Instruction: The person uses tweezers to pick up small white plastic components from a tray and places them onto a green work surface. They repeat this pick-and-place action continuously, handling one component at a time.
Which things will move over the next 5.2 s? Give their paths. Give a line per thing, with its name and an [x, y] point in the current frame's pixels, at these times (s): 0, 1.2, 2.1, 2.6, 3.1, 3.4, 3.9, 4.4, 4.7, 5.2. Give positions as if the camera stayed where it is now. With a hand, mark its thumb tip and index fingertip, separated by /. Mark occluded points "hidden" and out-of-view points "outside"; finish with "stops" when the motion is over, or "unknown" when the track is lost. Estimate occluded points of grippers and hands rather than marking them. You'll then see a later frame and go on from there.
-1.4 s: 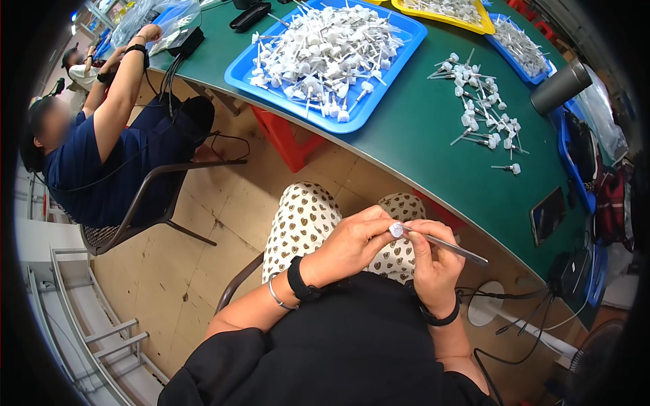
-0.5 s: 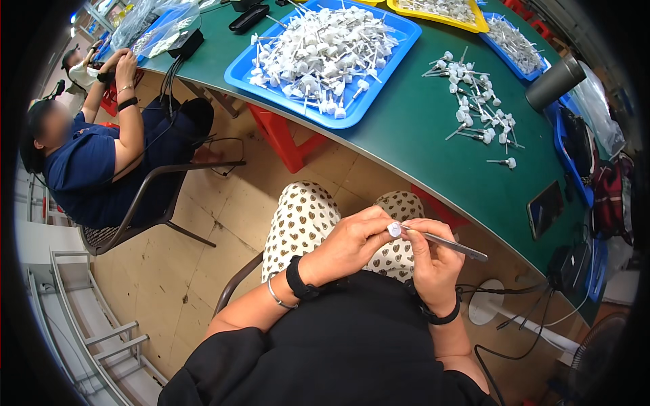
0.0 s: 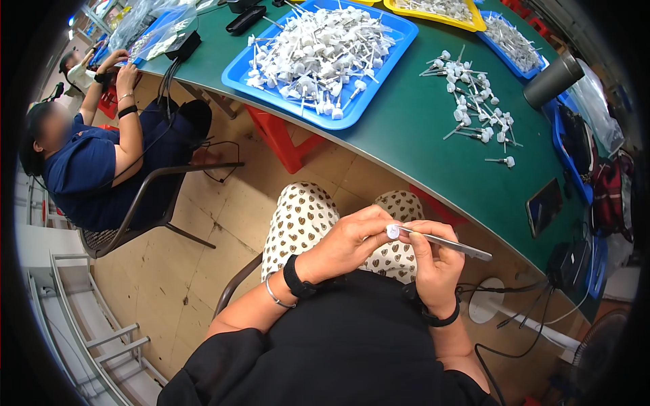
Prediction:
metal tweezers: [445, 243] [439, 249] [439, 244] [429, 250] [437, 243] [437, 241] [438, 240] [439, 244] [436, 244] [446, 252]
right hand: [410, 235]/[411, 228] [403, 239]/[410, 229] [404, 235]/[407, 229] [396, 235]/[399, 230] [402, 234]/[406, 227] [403, 233]/[405, 227] [404, 233]/[406, 226] [406, 235]/[408, 228] [403, 235]/[404, 230] [412, 239]/[417, 230]

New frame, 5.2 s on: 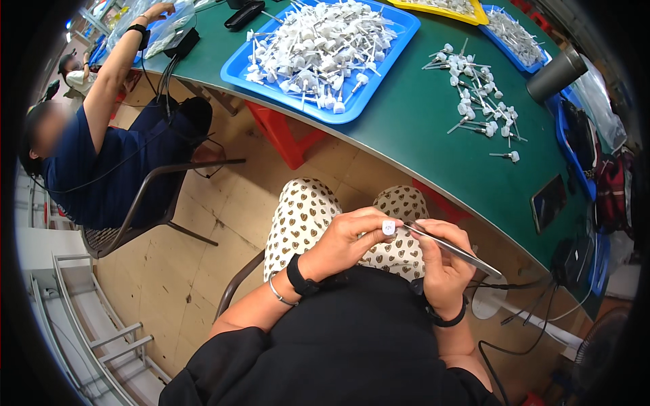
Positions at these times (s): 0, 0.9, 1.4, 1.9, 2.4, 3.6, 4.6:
metal tweezers: [451, 249] [476, 237] [495, 244] [503, 248] [454, 243] [448, 239] [442, 249]
white plastic component with stem: [388, 227] [363, 63] hidden hidden hidden hidden hidden
white plastic component with stem: [470, 115] [470, 115] [464, 111] [457, 107] [398, 222] [396, 226] [395, 227]
left hand: [390, 232]/[401, 223] [364, 78]/[365, 75] [460, 125]/[450, 115] [451, 124]/[443, 123] [393, 227]/[400, 217] [393, 232]/[397, 221] [391, 232]/[397, 224]
right hand: [417, 236]/[422, 226] [450, 230]/[453, 220] [474, 234]/[476, 225] [483, 238]/[486, 228] [424, 237]/[429, 223] [416, 229]/[417, 223] [408, 235]/[413, 227]

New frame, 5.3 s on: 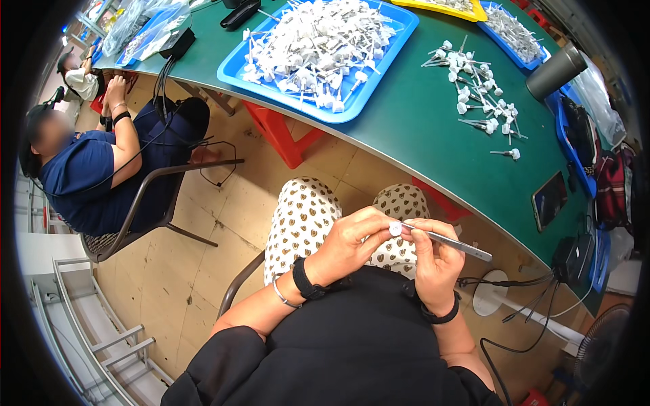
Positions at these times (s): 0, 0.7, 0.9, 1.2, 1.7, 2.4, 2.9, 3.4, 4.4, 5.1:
metal tweezers: [447, 241] [450, 238] [450, 239] [448, 235] [446, 246] [442, 242] [445, 241] [433, 247] [468, 241] [478, 234]
white plastic component with stem: [395, 228] [398, 228] [397, 228] [396, 232] [395, 228] [395, 229] [395, 229] [391, 234] [412, 185] [411, 183]
right hand: [414, 232]/[415, 223] [420, 231]/[420, 224] [418, 230]/[418, 225] [414, 232]/[414, 227] [409, 235]/[414, 226] [407, 231]/[410, 225] [409, 231]/[411, 227] [402, 235]/[405, 231] [442, 232]/[445, 224] [455, 227]/[458, 219]

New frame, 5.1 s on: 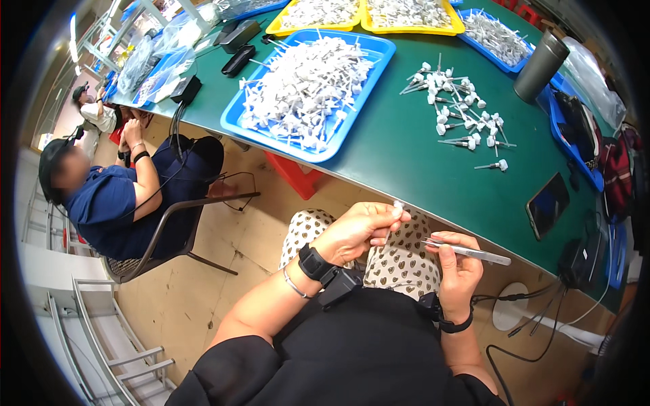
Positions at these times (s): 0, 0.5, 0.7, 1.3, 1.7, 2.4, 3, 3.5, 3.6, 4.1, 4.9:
metal tweezers: [466, 251] [490, 267] [500, 268] [495, 265] [442, 264] [434, 260] [438, 256] [438, 256] [438, 257] [437, 258] [435, 264]
white plastic component with stem: [502, 164] [502, 164] [502, 164] [429, 226] [389, 242] [386, 249] stops
left hand: [399, 210]/[408, 222] [329, 75]/[313, 53] [472, 163]/[469, 150] [424, 236]/[429, 229] [390, 248]/[391, 240] [383, 253]/[385, 244] [384, 254]/[387, 247] unknown
right hand: [442, 246]/[446, 238] [469, 259]/[471, 249] [479, 259]/[482, 251] [477, 264]/[479, 247] [412, 259]/[417, 245] [402, 252]/[403, 244] [408, 251]/[406, 244] unknown

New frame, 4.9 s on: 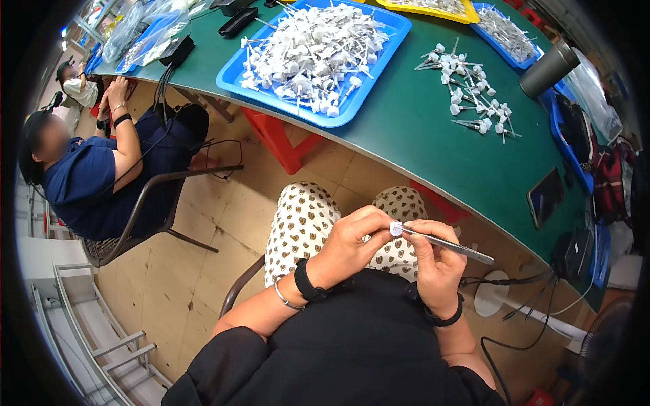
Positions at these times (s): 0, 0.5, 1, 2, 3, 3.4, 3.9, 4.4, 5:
metal tweezers: [447, 245] [448, 240] [447, 237] [449, 233] [444, 241] [435, 249] [457, 229] [520, 228] [528, 221]
white plastic component with stem: [396, 228] [396, 229] [396, 230] [395, 233] [395, 230] [394, 232] [391, 227] [349, 59] hidden
white plastic component with stem: [482, 129] [482, 129] [482, 129] [482, 129] [482, 129] [482, 129] [482, 129] [482, 129] [460, 144]
right hand: [412, 236]/[414, 228] [414, 234]/[415, 224] [414, 230]/[414, 223] [418, 230]/[416, 225] [409, 232]/[410, 228] [401, 236]/[404, 232] [432, 225]/[432, 215] [504, 210]/[506, 201] [514, 207]/[515, 198]

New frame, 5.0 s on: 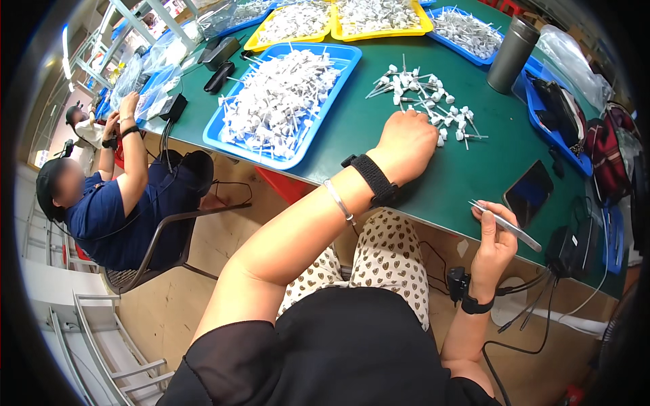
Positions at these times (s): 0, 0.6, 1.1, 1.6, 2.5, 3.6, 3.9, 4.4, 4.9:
metal tweezers: [506, 224] [488, 239] [398, 253] [397, 253] [399, 248] [398, 249] [398, 249] [395, 255] [402, 257]
white plastic component with stem: [414, 160] [379, 186] [353, 245] [357, 246] stops
left hand: [427, 147]/[421, 140] [383, 197]/[387, 196] [354, 250]/[360, 240] [356, 251]/[359, 244] [357, 252]/[360, 246] stops
right hand: [487, 212]/[488, 203] [471, 231]/[469, 221] [369, 251]/[371, 239] [366, 248]/[366, 240] [370, 246]/[369, 240] [367, 248]/[366, 241] [368, 247]/[367, 242] [365, 251]/[366, 249] [370, 254]/[372, 245]

